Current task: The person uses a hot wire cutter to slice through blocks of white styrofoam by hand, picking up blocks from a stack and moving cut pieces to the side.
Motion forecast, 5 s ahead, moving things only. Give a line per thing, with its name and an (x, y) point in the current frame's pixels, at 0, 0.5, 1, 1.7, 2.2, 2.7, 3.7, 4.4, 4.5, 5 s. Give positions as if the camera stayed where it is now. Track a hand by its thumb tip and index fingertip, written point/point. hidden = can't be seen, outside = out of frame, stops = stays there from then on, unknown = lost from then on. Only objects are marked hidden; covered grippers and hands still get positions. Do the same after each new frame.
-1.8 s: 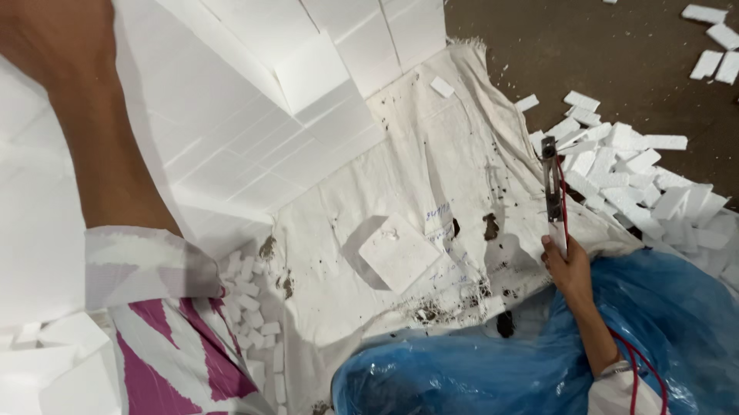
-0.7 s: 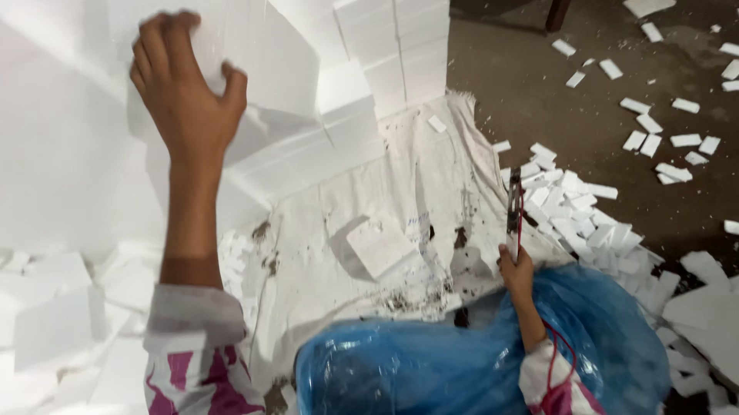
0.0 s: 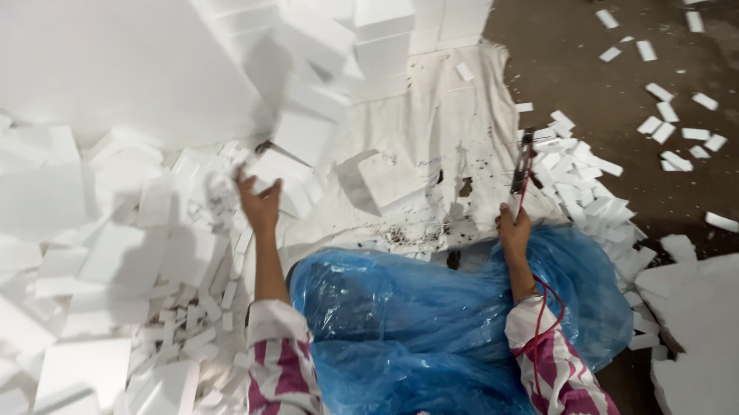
hot wire cutter with red cable: (522, 173) (515, 172) (529, 176) (523, 174) (525, 174) (511, 179) (505, 156) (517, 152) (514, 156) (511, 154)
square white styrofoam block: (281, 179) (267, 186) (279, 209) (263, 223) (302, 204) (365, 181) (419, 176) (424, 180) (421, 181) (430, 172)
square white styrofoam block: (323, 75) (360, 99) stops
thick white styrofoam block: (314, 32) (375, 56) stops
left hand: (282, 183)/(243, 167) (297, 204)/(272, 195) (274, 231)/(243, 243) (270, 241)/(247, 254) (301, 225)/(271, 224) (351, 202)/(328, 190) (396, 199)/(381, 190) (421, 216)/(389, 174) (422, 216)/(399, 172) (435, 206)/(409, 165)
right hand: (503, 203)/(502, 209) (497, 201)/(497, 207) (510, 203)/(510, 206) (505, 199)/(505, 205) (509, 202)/(508, 208) (495, 204)/(496, 208) (474, 196)/(473, 193) (477, 193)/(487, 194) (472, 192)/(482, 194) (472, 186)/(477, 191)

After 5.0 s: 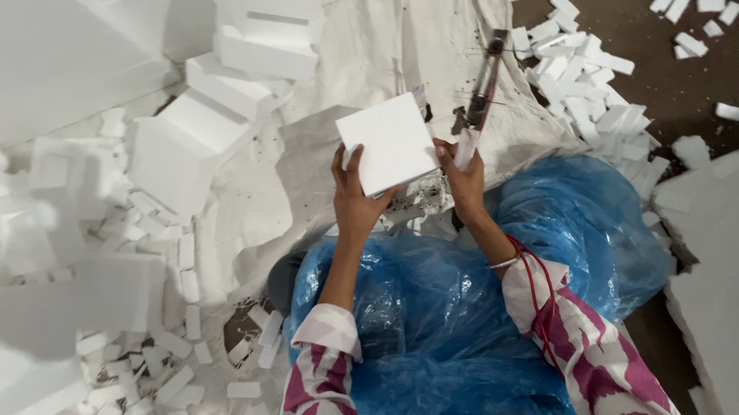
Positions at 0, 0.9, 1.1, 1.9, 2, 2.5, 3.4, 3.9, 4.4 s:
hot wire cutter with red cable: (482, 98) (503, 82) (472, 105) (432, 132) (430, 133) (425, 139) (384, 152) (434, 96) (472, 97)
square white styrofoam block: (387, 144) (391, 135) (393, 133) (387, 137) (387, 136) (395, 134) (395, 132) (395, 135) (393, 144)
left hand: (403, 187)/(359, 145) (401, 177)/(365, 142) (403, 174)/(368, 138) (405, 174)/(369, 137) (405, 174)/(369, 137) (398, 176)/(361, 138) (391, 179)/(359, 138) (381, 182)/(362, 148) (378, 177)/(373, 163)
right hand: (441, 149)/(447, 151) (471, 153)/(469, 150) (471, 175)/(477, 170) (448, 190)/(455, 179) (448, 190)/(454, 180) (440, 194)/(440, 192) (405, 212)/(411, 206) (444, 180)/(453, 173) (428, 154)/(461, 146)

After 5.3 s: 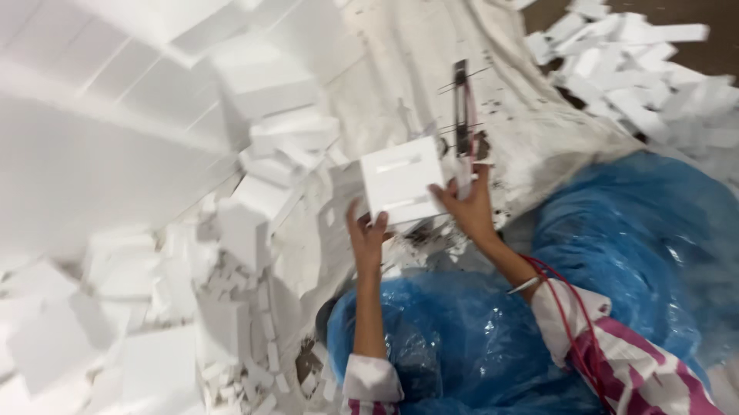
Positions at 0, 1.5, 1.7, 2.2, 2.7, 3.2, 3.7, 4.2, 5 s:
hot wire cutter with red cable: (463, 121) (426, 176) (429, 175) (414, 187) (399, 200) (409, 178) (488, 159) (478, 156) (456, 149)
square white styrofoam block: (404, 181) (404, 185) (404, 185) (406, 180) (408, 181) (407, 186) (171, 387) hidden hidden
square white styrofoam block: (242, 231) (242, 231) (242, 231) (242, 231) (242, 231) (242, 231) (242, 231) (270, 235) (362, 188)
left hand: (376, 210)/(356, 196) (383, 198)/(367, 187) (384, 201)/(367, 187) (385, 204)/(368, 189) (386, 206)/(368, 191) (381, 211)/(364, 196) (214, 395)/(217, 378) (288, 245)/(263, 238) (332, 229)/(323, 217)
right hand: (439, 181)/(469, 162) (456, 221)/(462, 210) (456, 221)/(461, 210) (441, 234)/(447, 223) (430, 248)/(437, 236) (447, 237)/(451, 222) (491, 195)/(505, 190) (485, 197)/(502, 190) (473, 195)/(482, 191)

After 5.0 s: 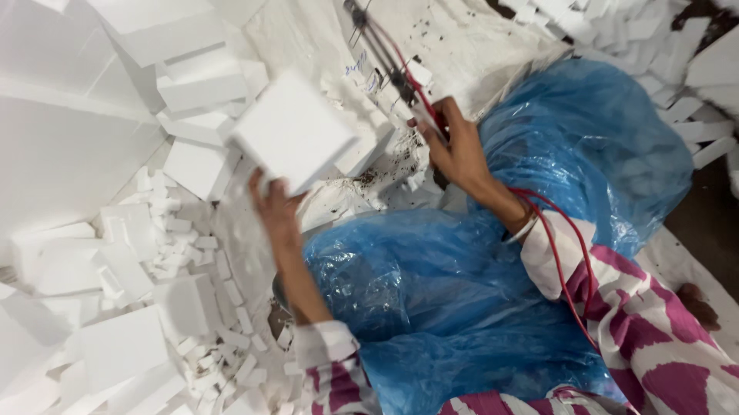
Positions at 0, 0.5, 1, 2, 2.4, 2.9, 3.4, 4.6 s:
hot wire cutter with red cable: (395, 69) (369, 103) (362, 102) (351, 115) (339, 128) (333, 138) (453, 63) (407, 97)
square white styrofoam block: (293, 133) (334, 123) (328, 119) (334, 113) (334, 113) (338, 113) (351, 124) (339, 123)
left hand: (272, 186)/(259, 174) (334, 156)/(315, 149) (335, 153)/(315, 145) (336, 152)/(317, 144) (336, 154)/(319, 145) (338, 156)/(318, 150) (316, 162)/(314, 150) (310, 151)/(296, 141)
right hand: (422, 122)/(430, 116) (409, 148)/(407, 131) (400, 150)/(403, 137) (390, 164)/(391, 150) (381, 178)/(379, 161) (381, 183)/(379, 166) (459, 92)/(468, 76) (429, 126)/(437, 118)

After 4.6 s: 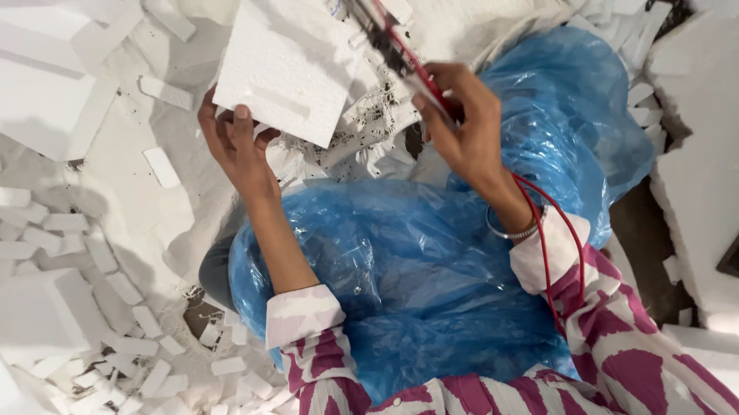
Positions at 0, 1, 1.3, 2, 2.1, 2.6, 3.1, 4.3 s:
hot wire cutter with red cable: (395, 52) (350, 58) (344, 63) (322, 92) (322, 95) (314, 107) outside outside
square white styrofoam block: (289, 69) (295, 81) (297, 80) (300, 76) (302, 75) (302, 70) (258, 105) hidden
square white styrofoam block: (4, 23) (4, 23) (4, 23) (4, 23) (4, 23) (4, 23) (4, 23) (79, 57)
left hand: (242, 105)/(216, 83) (250, 106)/(227, 81) (252, 106)/(229, 80) (257, 103)/(234, 78) (260, 103)/(237, 80) (257, 101)/(237, 77) (217, 150)/(195, 127) (109, 72)/(65, 90)
right hand: (419, 97)/(429, 88) (402, 102)/(410, 87) (401, 112)/(409, 96) (382, 144)/(390, 129) (381, 147)/(389, 132) (374, 153)/(380, 140) (417, 100)/(422, 98) (462, 64)/(470, 64)

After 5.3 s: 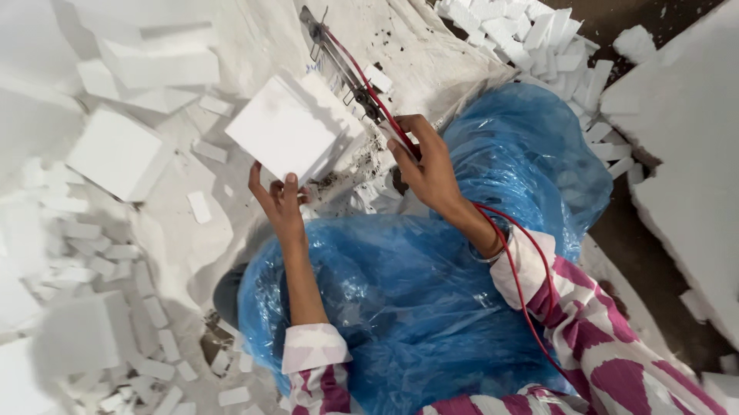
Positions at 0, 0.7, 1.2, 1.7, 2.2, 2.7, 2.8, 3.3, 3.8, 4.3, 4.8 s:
hot wire cutter with red cable: (356, 83) (328, 105) (328, 113) (319, 125) (302, 139) (299, 121) (336, 94) (440, 54) (387, 69) (337, 109) (337, 121)
square white styrofoam block: (284, 130) (280, 134) (284, 130) (291, 124) (295, 122) (296, 123) (300, 124) (313, 148) (295, 136) (300, 140) (298, 142)
left hand: (292, 172)/(257, 161) (302, 171)/(267, 158) (304, 172)/(269, 158) (308, 171)/(272, 157) (310, 171)/(275, 156) (310, 172)/(279, 157) (307, 171)/(283, 154) (267, 179)/(253, 167) (277, 172)/(245, 164) (274, 168)/(249, 158) (278, 167)/(255, 156)
right hand: (391, 141)/(395, 127) (372, 160)/(376, 149) (369, 162)/(370, 148) (357, 177)/(362, 164) (348, 193)/(346, 176) (359, 185)/(359, 175) (381, 166)/(381, 149) (445, 98)/(453, 97) (418, 124)/(426, 112) (389, 157)/(395, 142) (386, 165)/(391, 150)

